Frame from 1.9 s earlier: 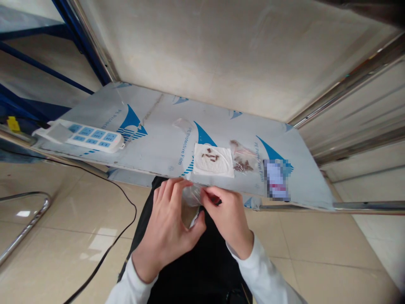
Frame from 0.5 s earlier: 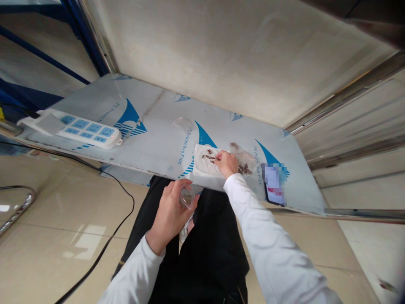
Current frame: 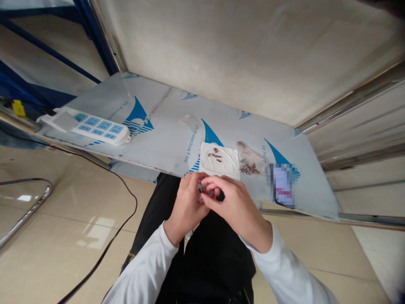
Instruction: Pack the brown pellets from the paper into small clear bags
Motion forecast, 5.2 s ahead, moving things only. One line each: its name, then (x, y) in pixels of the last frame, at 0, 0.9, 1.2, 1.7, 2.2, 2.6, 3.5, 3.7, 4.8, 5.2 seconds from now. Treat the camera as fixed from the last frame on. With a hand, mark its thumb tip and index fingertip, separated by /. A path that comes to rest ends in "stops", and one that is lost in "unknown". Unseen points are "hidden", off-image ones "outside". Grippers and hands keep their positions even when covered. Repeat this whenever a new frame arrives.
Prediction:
small clear zip bag: (201, 192) (193, 191) (195, 193) (193, 192) (196, 196) (202, 188) (197, 187) (195, 189) (203, 197) (215, 207)
brown pellets: (216, 157) (218, 158) (217, 157) (217, 155) (208, 173) (194, 197) hidden hidden hidden hidden
left hand: (208, 193)/(208, 183) (202, 189)/(196, 181) (205, 191)/(198, 181) (203, 192)/(197, 182) (205, 196)/(202, 186) (212, 205)/(195, 168) (206, 190)/(196, 177) (203, 190)/(193, 181) (211, 207)/(203, 187) (208, 195)/(207, 195)
right hand: (203, 196)/(198, 189) (220, 161)/(218, 159) (220, 160)/(217, 160) (221, 157)/(219, 156) (197, 199)/(194, 193) (218, 186)/(214, 184) (214, 174)/(210, 170) (215, 158)/(214, 157) (216, 202)/(212, 204) (223, 205)/(222, 188)

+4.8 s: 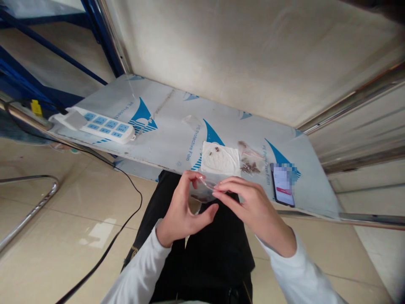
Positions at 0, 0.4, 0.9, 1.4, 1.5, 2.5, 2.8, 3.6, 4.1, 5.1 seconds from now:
small clear zip bag: (204, 190) (215, 198) (219, 202) (223, 213) (224, 213) (232, 223) (231, 226) (219, 203) (221, 210) (221, 214)
left hand: (212, 200)/(205, 181) (209, 188)/(208, 188) (213, 204)/(214, 204) (217, 212)/(212, 221) (216, 210)/(212, 223) (222, 224)/(218, 224) (214, 210)/(218, 219) (214, 200)/(211, 200) (219, 201)/(215, 203) (225, 204)/(222, 204)
right hand: (217, 195)/(213, 197) (223, 197)/(222, 182) (230, 203)/(224, 199) (234, 210)/(225, 215) (232, 210)/(223, 212) (230, 212)/(226, 213) (231, 215)/(228, 216) (226, 202)/(223, 201) (231, 203)/(229, 206) (231, 208)/(234, 212)

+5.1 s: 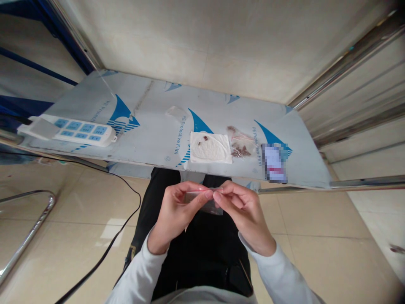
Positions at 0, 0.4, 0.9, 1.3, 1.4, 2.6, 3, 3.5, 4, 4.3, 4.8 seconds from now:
small clear zip bag: (209, 203) (208, 204) (208, 198) (211, 195) (212, 192) (242, 148) stops
small clear zip bag: (176, 113) (176, 113) (176, 113) (176, 113) (176, 113) (170, 116) (166, 173) (190, 190) (200, 196) stops
left hand: (209, 194)/(207, 194) (206, 194)/(206, 192) (209, 195)/(209, 195) (207, 187)/(216, 188) (207, 185)/(216, 188) (166, 175)/(172, 178) (176, 189)/(150, 151) (211, 206)/(197, 177) (210, 200)/(206, 177) (213, 200)/(206, 169) (206, 201)/(206, 176)
right hand: (215, 197)/(219, 200) (212, 195)/(214, 197) (217, 194)/(212, 195) (223, 189)/(219, 191) (224, 189)/(218, 192) (171, 118)/(173, 120) (175, 183)/(166, 173) (201, 188)/(196, 183) (208, 191)/(201, 195) (211, 185)/(202, 188) (199, 202)/(203, 196)

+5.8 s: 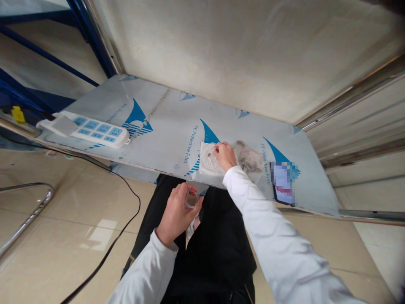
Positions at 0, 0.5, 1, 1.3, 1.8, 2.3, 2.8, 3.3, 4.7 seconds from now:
small clear zip bag: (191, 198) (191, 200) (195, 197) (209, 186) (205, 191) (196, 191) (195, 193) (205, 200) (229, 212)
brown pellet: (216, 149) (218, 150) (222, 150) (210, 189) hidden hidden hidden hidden hidden
brown pellet: (209, 155) (209, 155) (209, 155) (209, 155) (209, 155) (225, 150) (226, 149) hidden hidden
left hand: (199, 198)/(196, 194) (199, 198)/(196, 194) (202, 196)/(198, 192) (215, 189)/(211, 183) (216, 189)/(209, 184) (206, 189)/(200, 185) (205, 191)/(199, 187) (214, 204)/(210, 193) (233, 209)/(228, 208)
right hand: (216, 150)/(213, 149) (219, 152)/(216, 149) (223, 153)/(220, 147) (217, 173)/(214, 166) (221, 168)/(217, 166) (222, 152)/(221, 152) (224, 149)/(224, 148) (206, 213)/(200, 201) (243, 212)/(236, 214)

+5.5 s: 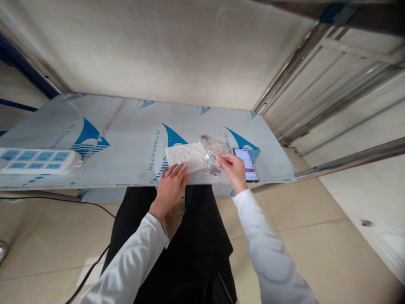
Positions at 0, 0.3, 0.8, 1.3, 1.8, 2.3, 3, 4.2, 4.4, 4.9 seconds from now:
small clear zip bag: (214, 165) (215, 160) (216, 153) (203, 134) (118, 155) (113, 157) stops
bunch of filled clear bags: (215, 152) (215, 153) (216, 150) (207, 131) (123, 150) (124, 151) (124, 151) (130, 149) (131, 149) (131, 145)
small clear packet of pellets: (205, 139) (205, 139) (205, 139) (205, 139) (205, 139) (205, 140) (198, 117) (160, 211) (160, 210) (163, 203)
left hand: (187, 176)/(190, 171) (179, 170)/(180, 170) (180, 171)/(181, 170) (164, 194)/(168, 188) (139, 196)/(145, 193) (142, 193)/(148, 191) (137, 195)/(145, 193) (134, 157)/(133, 151) (136, 156)/(138, 156) (129, 151)/(131, 151)
right hand: (215, 158)/(216, 158) (215, 151)/(220, 143) (216, 146)/(222, 146) (207, 126)/(214, 126) (131, 141)/(139, 129) (201, 140)/(208, 141) (194, 116)/(195, 114) (139, 216)/(138, 208) (142, 214)/(138, 207) (148, 203)/(146, 201)

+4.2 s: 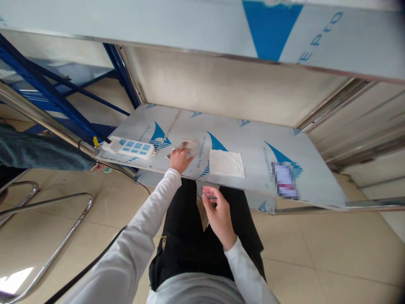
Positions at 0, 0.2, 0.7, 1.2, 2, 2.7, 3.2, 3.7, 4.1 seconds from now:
small clear packet of pellets: (211, 198) (212, 197) (213, 193) (227, 184) (225, 196) (229, 194) (231, 159) (227, 159) (229, 156)
left hand: (190, 155)/(190, 150) (192, 154)/(191, 154) (190, 150)/(190, 150) (232, 186)/(228, 188) (228, 194)/(225, 193) (233, 188)/(229, 190) (204, 184)/(204, 191) (199, 188)/(199, 193) (200, 189)/(200, 193)
right hand: (205, 196)/(203, 190) (208, 194)/(205, 189) (211, 188)/(207, 187) (231, 184)/(226, 185) (235, 198)/(233, 205) (230, 204)/(227, 185) (231, 164)/(231, 157) (228, 162)/(226, 157) (233, 162)/(227, 156)

